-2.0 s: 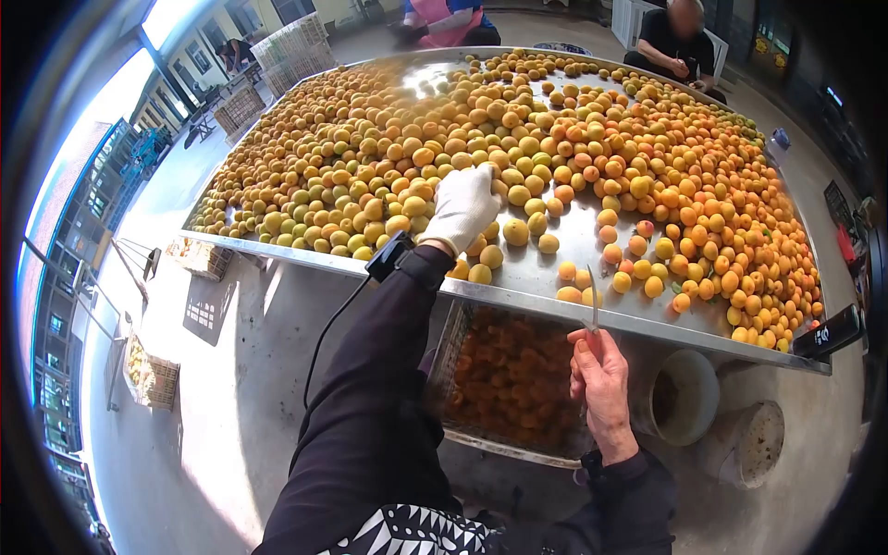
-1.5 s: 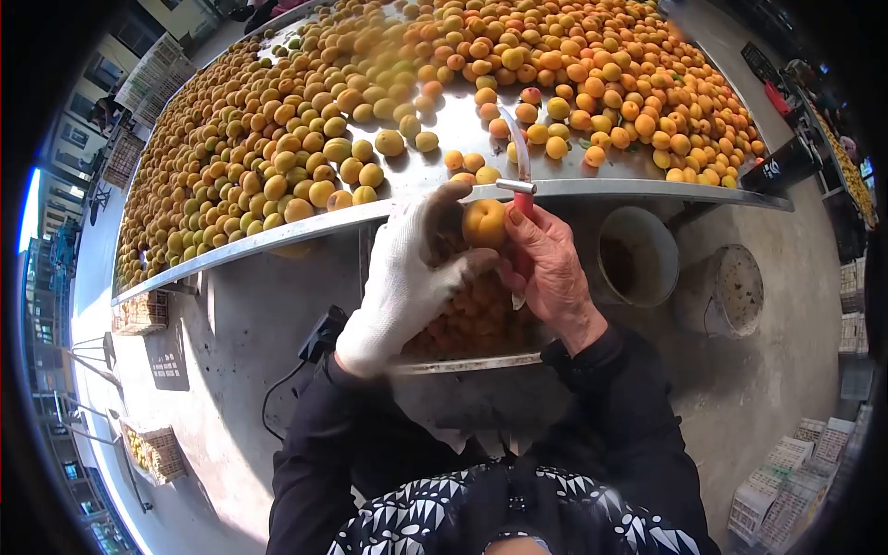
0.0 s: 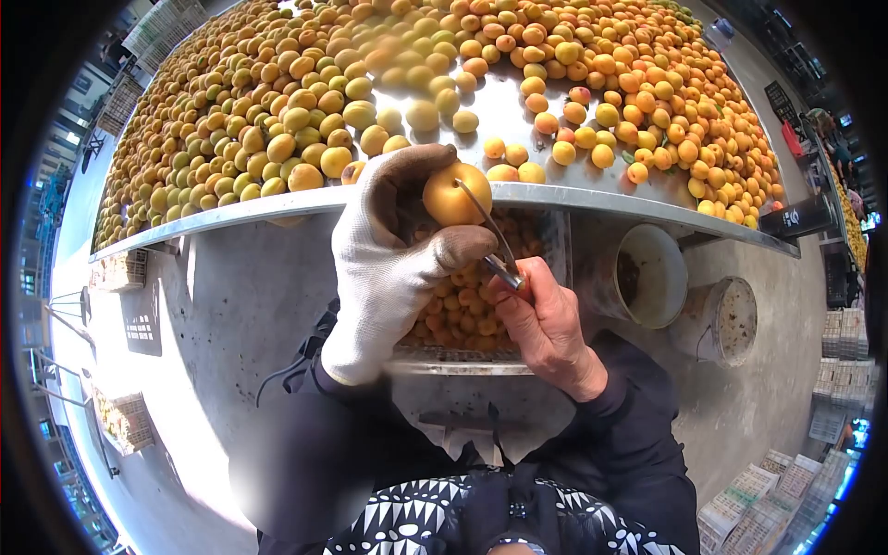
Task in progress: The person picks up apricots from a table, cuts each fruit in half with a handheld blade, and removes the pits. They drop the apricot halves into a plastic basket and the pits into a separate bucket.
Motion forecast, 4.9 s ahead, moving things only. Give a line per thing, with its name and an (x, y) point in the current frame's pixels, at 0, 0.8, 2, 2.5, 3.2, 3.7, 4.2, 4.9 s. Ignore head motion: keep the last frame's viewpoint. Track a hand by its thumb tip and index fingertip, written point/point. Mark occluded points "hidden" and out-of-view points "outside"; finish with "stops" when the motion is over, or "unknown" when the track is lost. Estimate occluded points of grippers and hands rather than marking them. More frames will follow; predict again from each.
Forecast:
red-handled curved knife: (502, 266) (474, 266) (496, 250) (498, 254) (495, 248) (568, 201) (535, 200) (506, 204)
large yellow apricot: (457, 194) (447, 210) (463, 199) (474, 204) (468, 203) (516, 228) hidden hidden
left hand: (497, 238)/(439, 155) (459, 208)/(434, 180) (492, 197)/(470, 171) (458, 179)/(479, 196) (432, 165)/(470, 187) (502, 186)/(518, 201) (511, 219)/(518, 211) (478, 201)/(502, 213)
right hand: (493, 296)/(500, 280) (467, 293)/(480, 287) (490, 275)/(512, 274) (492, 276)/(513, 277) (499, 269)/(513, 264) (549, 211)/(531, 228) (517, 209)/(514, 219) (494, 218)/(512, 220)

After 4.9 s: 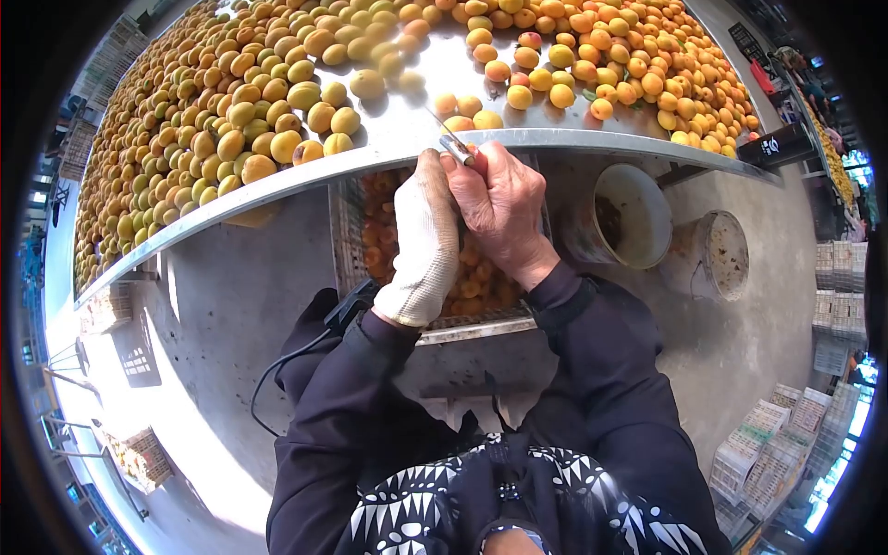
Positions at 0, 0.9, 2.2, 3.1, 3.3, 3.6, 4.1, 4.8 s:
red-handled curved knife: (458, 150) (547, 141) (628, 149) (575, 137) (573, 138) (572, 138) (571, 139) (586, 131)
large yellow apricot: hidden (436, 174) (475, 195) (455, 199) (454, 201) (453, 202) (451, 201) (447, 197)
brown apricot pit: hidden (436, 171) (469, 196) hidden hidden hidden (445, 200) hidden
left hand: (430, 153)/(459, 163) (396, 133)/(456, 149) (433, 158)/(459, 157) (412, 162)/(448, 173) (416, 167)/(450, 176) (417, 164)/(452, 176) (422, 162)/(450, 170) (431, 149)/(455, 155)
right hand: (446, 165)/(468, 166) (525, 154)/(519, 157) (608, 95)/(569, 165) (548, 93)/(537, 148) (547, 95)/(538, 155) (545, 97)/(537, 157) (549, 97)/(533, 159) (572, 90)/(547, 141)

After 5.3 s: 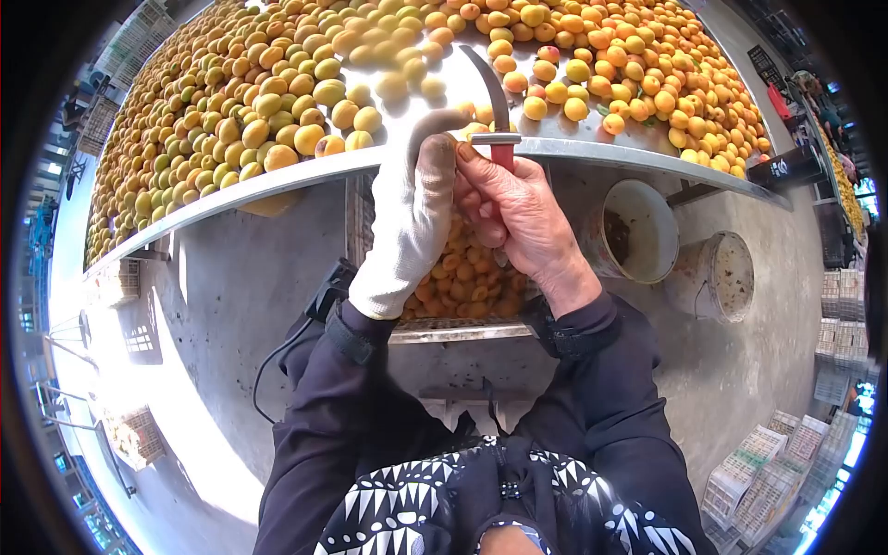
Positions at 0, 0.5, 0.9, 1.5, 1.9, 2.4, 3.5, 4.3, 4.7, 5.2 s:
red-handled curved knife: (501, 143) (508, 168) (573, 160) (696, 192) (688, 175) (615, 113) (595, 107) (616, 112) (566, 115) (532, 141)
large yellow apricot: (465, 153) (474, 174) (459, 194) hidden hidden hidden hidden hidden hidden hidden
brown apricot pit: hidden hidden (513, 200) (679, 213) hidden hidden hidden hidden hidden hidden
small orange apricot: (474, 131) (474, 131) (474, 131) (474, 131) (474, 131) (474, 131) (474, 131) (479, 106) (519, 138) (461, 118)
left hand: (437, 138)/(453, 118) (471, 158)/(481, 150) (427, 162)/(470, 171) (439, 208)/(428, 187) (472, 206)/(485, 191) (516, 186)/(514, 182) (481, 151)/(476, 130) (500, 98)/(484, 97) (538, 139)/(526, 104) (478, 129)/(452, 90)
right hand: (468, 149)/(454, 175) (469, 196)/(473, 212) (523, 192)/(515, 195) (682, 210)/(680, 212) (666, 184)/(662, 188) (594, 127)/(595, 137) (582, 115)/(570, 128) (595, 128)/(587, 132) (553, 126)/(533, 134) (518, 155)/(513, 165)

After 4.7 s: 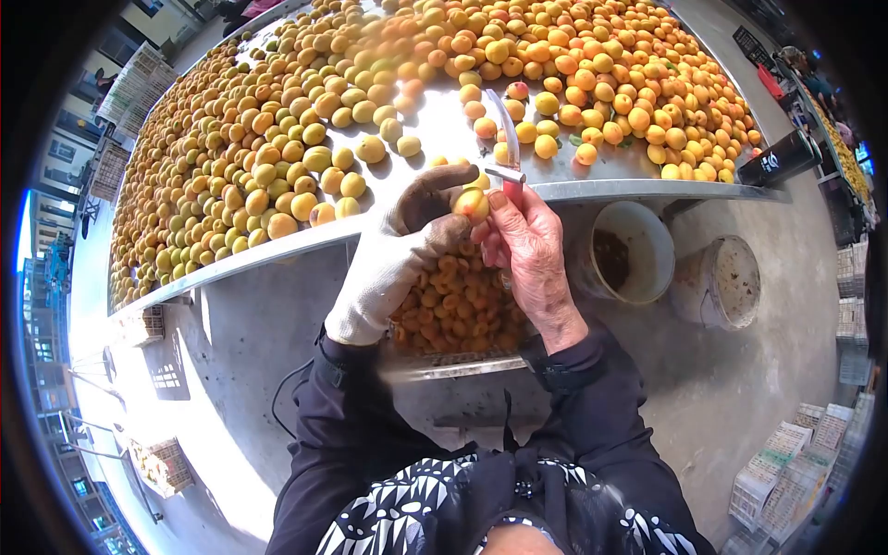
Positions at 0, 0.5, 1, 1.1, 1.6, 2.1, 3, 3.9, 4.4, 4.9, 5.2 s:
red-handled curved knife: (511, 176) (479, 209) (442, 247) (440, 247) (440, 251) (433, 241) (440, 239) (440, 243) (467, 253) (453, 191) (459, 197)
small orange apricot: (470, 205) (414, 197) (392, 191) (391, 191) (386, 201) (394, 198) (396, 200) (402, 205) (383, 198) (401, 211) (412, 218)
left hand: (469, 220)/(468, 177) (419, 218)/(401, 175) (393, 214)/(366, 170) (393, 214)/(368, 172) (395, 221)/(361, 183) (368, 198)/(387, 190) (360, 186)/(397, 187) (365, 190)/(408, 200) (346, 182)/(388, 194) (434, 220)/(444, 206) (426, 223)/(444, 211)
right hand: (496, 192)/(483, 199) (464, 228)/(468, 231) (432, 270)/(442, 260) (430, 269)/(442, 260) (426, 266)/(447, 266) (427, 262)/(444, 255) (437, 257)/(453, 251) (438, 259)/(456, 253) (454, 262)/(478, 263) (442, 206)/(445, 220) (442, 215)/(459, 221)

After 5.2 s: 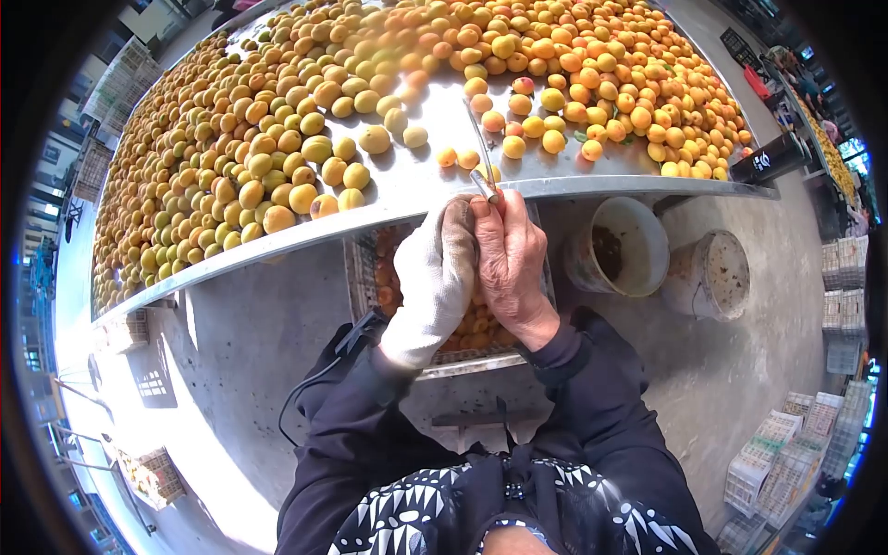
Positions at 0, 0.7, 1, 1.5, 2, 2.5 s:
red-handled curved knife: (488, 186) (476, 208) (532, 167) (522, 173) (486, 198) (595, 175)
small orange apricot: (429, 209) (452, 228) (489, 211) (474, 215) (462, 237) (444, 233)
left hand: (454, 211)/(468, 201) (426, 195)/(467, 213) (408, 186)/(454, 199) (485, 242)/(462, 195) (444, 204)/(467, 210) (417, 196)/(465, 206)
right hand: (472, 204)/(486, 211) (456, 223)/(480, 225) (517, 182)/(492, 193) (507, 193)/(493, 192) (474, 232)/(475, 221) (573, 162)/(559, 204)

